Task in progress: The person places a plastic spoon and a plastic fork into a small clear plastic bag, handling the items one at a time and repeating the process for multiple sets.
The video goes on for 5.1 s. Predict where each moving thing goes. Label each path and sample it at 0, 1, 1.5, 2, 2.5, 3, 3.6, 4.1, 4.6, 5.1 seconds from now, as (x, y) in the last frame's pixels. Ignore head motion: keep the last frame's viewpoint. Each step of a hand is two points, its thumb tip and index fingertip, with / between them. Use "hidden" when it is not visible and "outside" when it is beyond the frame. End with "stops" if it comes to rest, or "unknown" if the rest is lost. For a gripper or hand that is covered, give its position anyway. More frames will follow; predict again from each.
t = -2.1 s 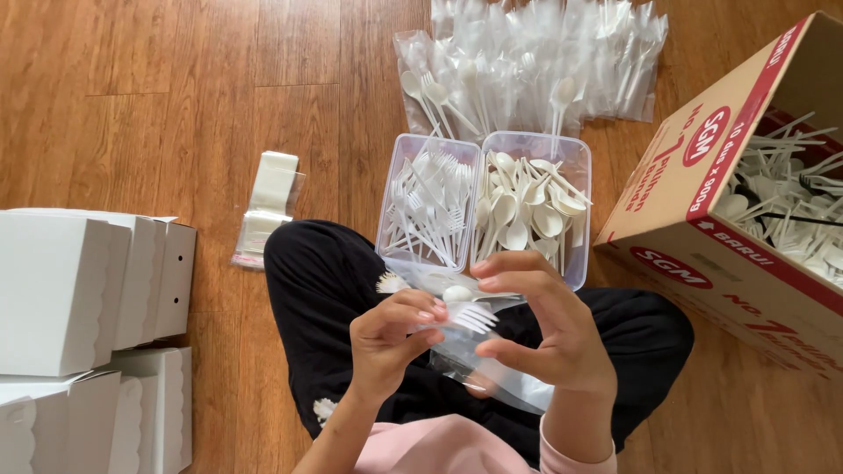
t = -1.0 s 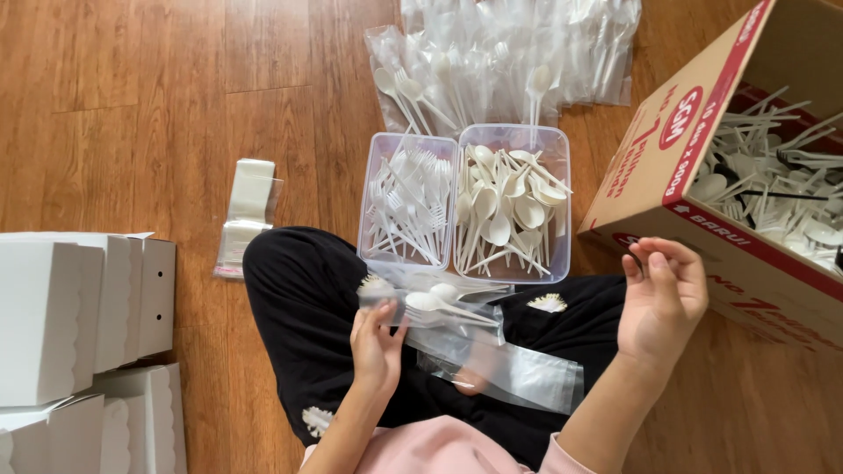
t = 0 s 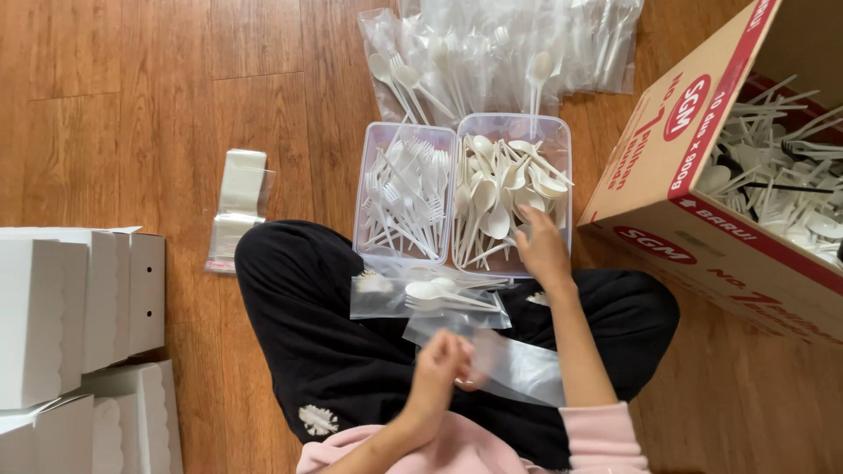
small clear plastic bag: (494, 362) (502, 371) (430, 291) (420, 275) (430, 280) (503, 280) (476, 336) (472, 353) stops
white plastic spoon: hidden (532, 228) (554, 237) (485, 277) (499, 285) (599, 321) (555, 335) (610, 402) (592, 399) (590, 397)
left hand: (461, 340)/(463, 355) (472, 354)/(491, 337) (440, 306)/(437, 268) (397, 289)/(387, 239) (405, 289)/(402, 246) (398, 290)/(384, 257) (473, 345)/(467, 306) (465, 325)/(472, 321) (470, 334)/(476, 325) (470, 337)/(477, 329)
right hand: (520, 233)/(519, 205) (526, 224)/(527, 225) (559, 232)/(558, 253) (450, 286)/(448, 251) (471, 275)/(495, 264) (549, 308)/(552, 310) (515, 358)/(513, 320) (808, 455)/(767, 463) (656, 462)/(667, 431) (653, 455)/(657, 415)

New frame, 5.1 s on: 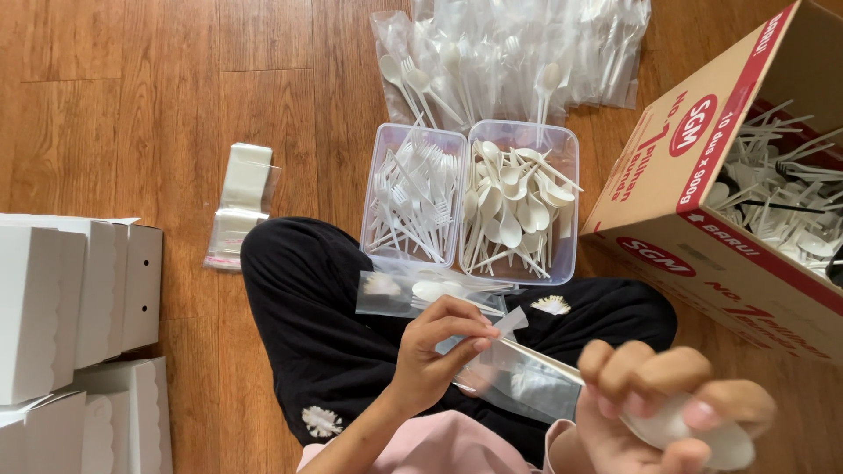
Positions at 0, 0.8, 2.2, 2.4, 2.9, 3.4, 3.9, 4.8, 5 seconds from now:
small clear plastic bag: (487, 353) (397, 339) (456, 355) (473, 362) (527, 437) (467, 332) (441, 290) (433, 293) (433, 293)
white plastic spoon: (624, 400) (406, 333) hidden hidden hidden (464, 327) (448, 294) (442, 299) (442, 299)
white plastic fork: hidden hidden (552, 398) (611, 384) (524, 433) (468, 332) (448, 301) (444, 309) (444, 309)
left hand: (488, 339)/(495, 332) (401, 348)/(414, 344) (411, 310)/(418, 309) (416, 308)/(421, 306) (438, 333)/(445, 332) (415, 276)/(434, 276) (417, 289)/(419, 270) (489, 354)/(498, 335) (496, 370)/(496, 367)
right hand: (694, 457)/(690, 419) (445, 218)/(446, 205) (566, 338)/(560, 329) (621, 334)/(601, 329) (541, 405)/(543, 297) (474, 313)/(480, 306) (488, 321)/(484, 298) (505, 255)/(498, 240) (494, 260)/(490, 246)

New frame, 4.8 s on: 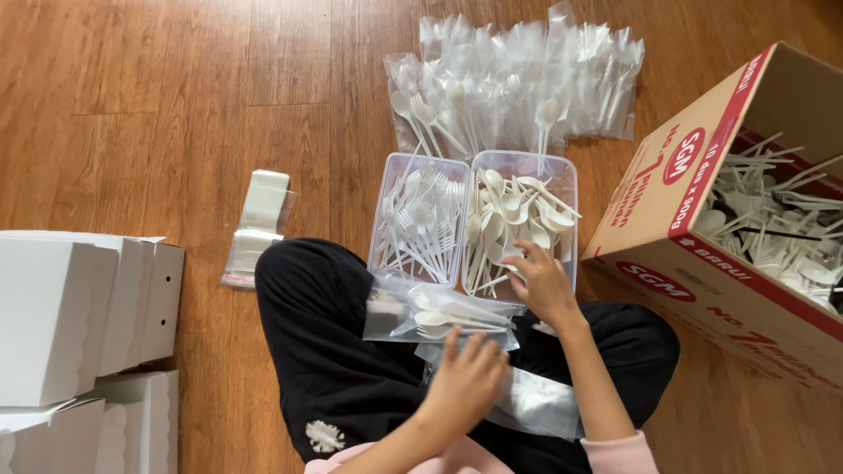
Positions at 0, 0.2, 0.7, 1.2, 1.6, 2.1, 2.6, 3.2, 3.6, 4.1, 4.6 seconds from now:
small clear plastic bag: hidden (496, 384) (486, 355) (479, 336) (458, 334) (449, 304) (430, 291) (467, 405) (461, 378) (456, 384) (441, 387)
white plastic spoon: hidden hidden hidden (517, 254) (527, 247) (510, 318) (510, 329) (514, 394) (592, 406) (534, 395) (447, 384)
left hand: (495, 375)/(504, 356) (502, 393)/(503, 389) (486, 344)/(485, 345) (469, 332)/(465, 316) (398, 289)/(420, 290) (422, 306)/(417, 271) (401, 292)/(413, 261) (463, 418)/(470, 388) (460, 380)/(456, 362) (455, 390)/(449, 368) (438, 387)/(419, 371)
right hand: (511, 278)/(504, 264) (500, 283)/(497, 269) (507, 277)/(506, 265) (534, 267)/(535, 248) (557, 245)/(563, 245) (491, 336)/(479, 274) (492, 305)/(494, 305) (474, 408)/(487, 403) (659, 451)/(644, 463) (611, 417)/(546, 391) (454, 395)/(424, 341)

